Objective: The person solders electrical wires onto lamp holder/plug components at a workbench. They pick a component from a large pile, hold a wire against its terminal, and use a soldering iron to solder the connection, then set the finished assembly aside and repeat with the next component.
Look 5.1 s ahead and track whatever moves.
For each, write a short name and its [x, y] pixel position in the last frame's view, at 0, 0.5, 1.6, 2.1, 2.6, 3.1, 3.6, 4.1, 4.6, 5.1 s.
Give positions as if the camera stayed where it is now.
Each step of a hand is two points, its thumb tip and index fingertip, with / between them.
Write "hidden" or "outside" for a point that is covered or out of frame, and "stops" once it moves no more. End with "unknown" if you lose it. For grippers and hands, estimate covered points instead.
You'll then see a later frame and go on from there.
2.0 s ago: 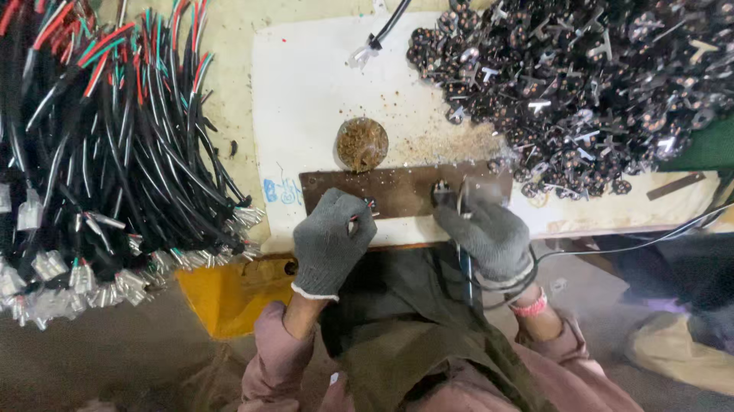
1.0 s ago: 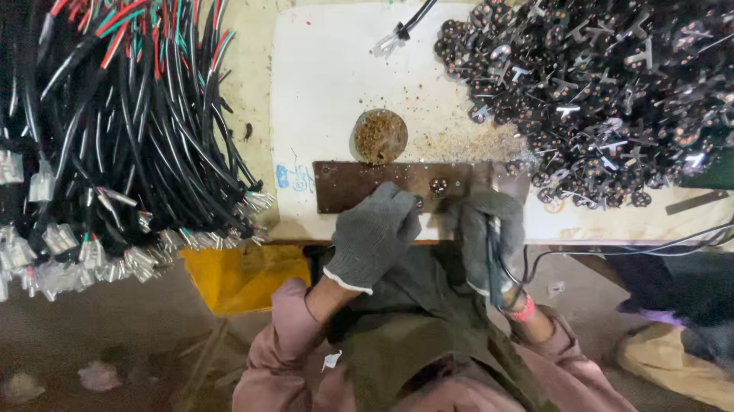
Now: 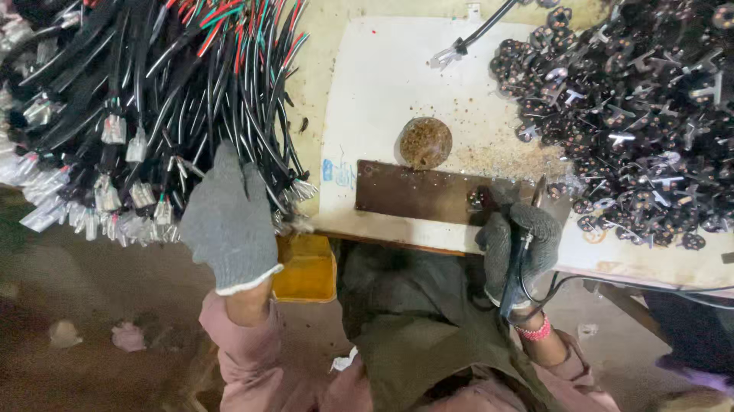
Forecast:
blue-handled soldering iron: [523, 250] [478, 285] [511, 282] [513, 272] [500, 248] [506, 256] [497, 281] [496, 280] [494, 277] [489, 279]
round black contact disc: [476, 198] [476, 198] [476, 198] [476, 198] [469, 204] [449, 203] stops
black cable with coloured leads: hidden hidden [438, 249] [442, 258] [362, 201] [372, 235] stops
left hand: [248, 167]/[215, 144] [422, 264]/[426, 241] [430, 259]/[429, 248] [439, 258]/[443, 256] [419, 178]/[410, 174] [442, 220]/[435, 215] [442, 227]/[435, 216] [447, 222]/[445, 210] stops
right hand: [498, 221]/[516, 214] [490, 247]/[477, 237] [449, 265]/[477, 235] [463, 254]/[492, 232] [466, 228]/[492, 214] [458, 244]/[486, 218] [470, 256]/[483, 240] [468, 257]/[480, 241] [468, 255]/[477, 239] [466, 262]/[469, 246]

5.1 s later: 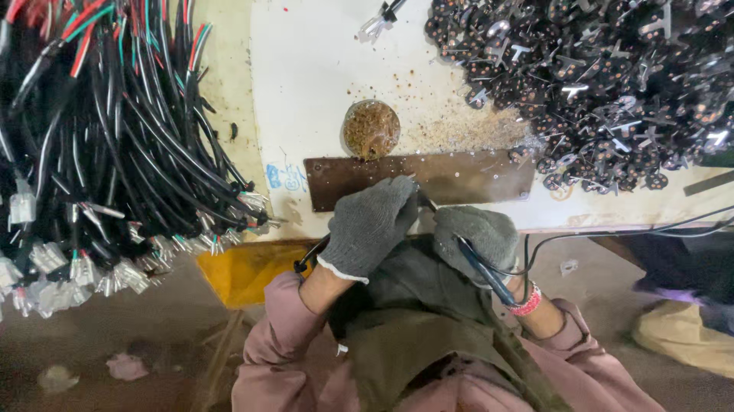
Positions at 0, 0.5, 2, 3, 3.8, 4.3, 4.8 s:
blue-handled soldering iron: [467, 248] [466, 249] [434, 240] [469, 230] [489, 224] [454, 224] [453, 221]
round black contact disc: [412, 183] [412, 183] [405, 184] [406, 184] [317, 130] [413, 188] [413, 190]
black cable with coloured leads: [342, 228] [343, 228] [372, 220] [379, 218] [322, 181] [373, 218] [364, 222]
left hand: [412, 204]/[407, 193] [413, 209]/[409, 195] [404, 195]/[392, 195] [404, 220]/[403, 206] [343, 155]/[338, 152] [397, 212]/[400, 200] [404, 200]/[402, 191]
right hand: [442, 236]/[442, 219] [438, 240]/[446, 224] [425, 238]/[416, 220] [432, 213]/[445, 190] [443, 205]/[471, 184] [425, 207]/[434, 188] [419, 210]/[433, 186]

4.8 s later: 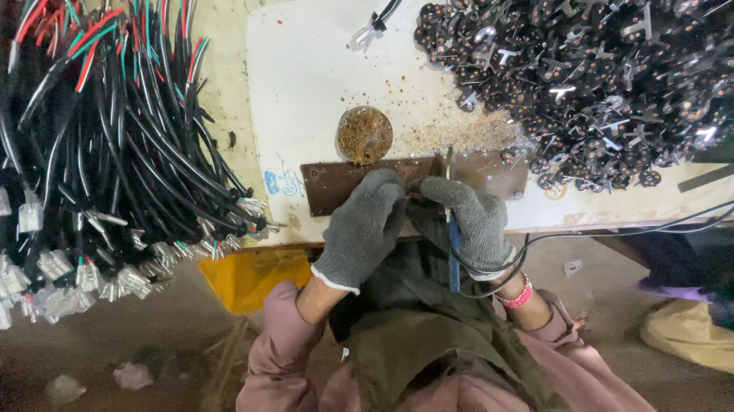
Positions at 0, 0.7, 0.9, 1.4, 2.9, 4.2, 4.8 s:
blue-handled soldering iron: [451, 223] [468, 250] [463, 253] [465, 250] [468, 252] [484, 217] [441, 236]
round black contact disc: [409, 193] [410, 191] [409, 193] [410, 191] hidden [382, 185] [382, 187]
black cable with coloured leads: [363, 225] [351, 230] [352, 232] [353, 234] [353, 232] hidden [334, 232]
left hand: [402, 203]/[399, 195] [407, 205]/[400, 189] [406, 206]/[401, 189] [407, 204]/[405, 188] [409, 210]/[404, 197] [374, 191]/[372, 192] [378, 197]/[373, 193]
right hand: [417, 213]/[430, 188] [440, 235]/[441, 223] [437, 246]/[437, 229] [446, 231]/[443, 227] [439, 241]/[442, 222] [461, 195]/[462, 171] [448, 222]/[432, 200]

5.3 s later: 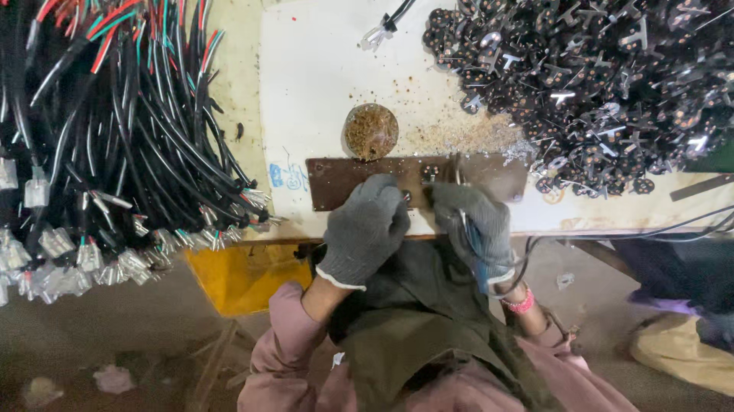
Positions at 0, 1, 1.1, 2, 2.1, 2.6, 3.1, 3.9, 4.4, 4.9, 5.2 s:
blue-handled soldering iron: [469, 229] [498, 217] [495, 215] [497, 268] [467, 242] [481, 258] [477, 250] [482, 242] [489, 231] [486, 232] [462, 212]
black cable with coloured leads: hidden hidden hidden [383, 236] [386, 234] [395, 239] [396, 237] [391, 245] [390, 234] [367, 227] [327, 203]
left hand: [399, 210]/[394, 205] [478, 198]/[476, 157] [313, 182]/[292, 174] [396, 235]/[395, 228] [396, 236]/[396, 227] [400, 245]/[405, 226] [406, 244]/[401, 225] [409, 236]/[412, 234] [416, 229]/[417, 218] [391, 207]/[382, 202] [368, 165]/[360, 166]
right hand: [463, 241]/[464, 233] [473, 192]/[492, 180] [468, 192]/[487, 179] [457, 236]/[458, 228] [455, 228]/[458, 218] [425, 248]/[456, 224] [424, 235]/[439, 208] [426, 234]/[458, 208] [438, 219]/[471, 200] [443, 203]/[477, 187] [429, 196]/[452, 176]

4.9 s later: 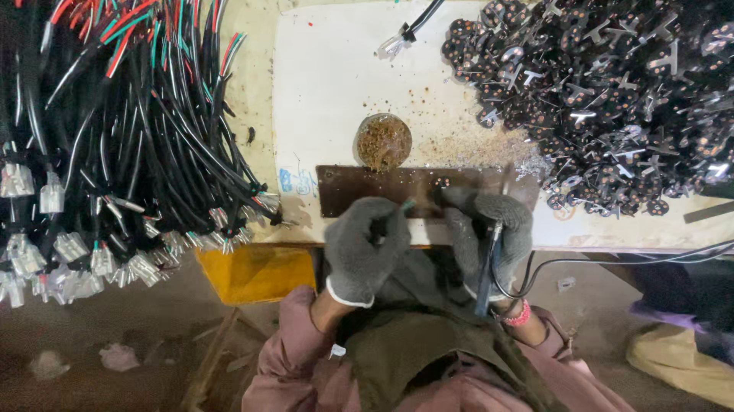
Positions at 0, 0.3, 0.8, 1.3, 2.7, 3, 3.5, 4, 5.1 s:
blue-handled soldering iron: [493, 243] [469, 221] [483, 233] [481, 255] [469, 263] [472, 257] [477, 260] [476, 258] [505, 241]
round black contact disc: [440, 187] [434, 182] [421, 194] stops
black cable with coloured leads: [374, 232] [334, 208] [350, 231] [351, 234] stops
left hand: [398, 213]/[389, 209] [378, 170]/[370, 172] [408, 202]/[399, 197] [414, 209]/[407, 198] [422, 210]/[414, 209] [421, 207]/[414, 203] [419, 211]/[412, 212] [421, 210]/[416, 203] [421, 202]/[414, 204]
right hand: [451, 211]/[487, 197] [437, 202]/[461, 184] [446, 222]/[456, 195] [456, 239]/[457, 224] [445, 253]/[450, 235] [445, 247]/[453, 229] [450, 247]/[455, 232] [447, 246]/[453, 230] [477, 234]/[475, 225]

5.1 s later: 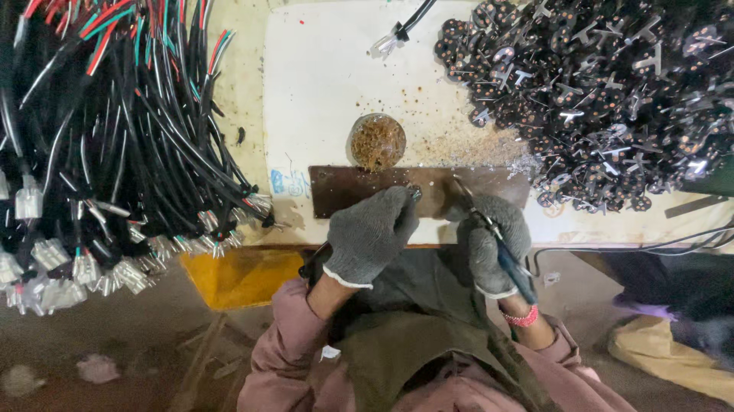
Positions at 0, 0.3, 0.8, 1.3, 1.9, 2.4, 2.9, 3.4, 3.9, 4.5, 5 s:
blue-handled soldering iron: [495, 238] [481, 249] [472, 252] [533, 255] [510, 252] [478, 231] [472, 228] [480, 240] [471, 256] [470, 246] [478, 243]
round black contact disc: [414, 192] [414, 192] [414, 192] [414, 192] [414, 192] [414, 192] [417, 202] [419, 198] [420, 193] [408, 206] [400, 205]
black cable with coloured leads: [346, 236] [346, 233] [346, 234] [345, 234] [343, 232] [345, 235] [345, 238] [344, 234] [358, 233] [381, 236] [387, 234]
left hand: [413, 201]/[406, 203] [413, 201]/[402, 203] [413, 202]/[403, 201] [410, 201]/[399, 205] [409, 202]/[399, 207] [417, 214]/[407, 208] [411, 218]/[402, 214] [414, 207]/[399, 208] [414, 202]/[404, 206] [405, 241]/[407, 232] [405, 233]/[405, 228]
right hand: [468, 232]/[466, 223] [449, 233]/[454, 210] [436, 236]/[440, 213] [524, 234]/[509, 238] [476, 224]/[471, 224] [460, 216]/[468, 199] [441, 210]/[455, 193] [431, 223]/[447, 207] [424, 241]/[431, 224] [430, 242]/[450, 228] [429, 227]/[455, 206]

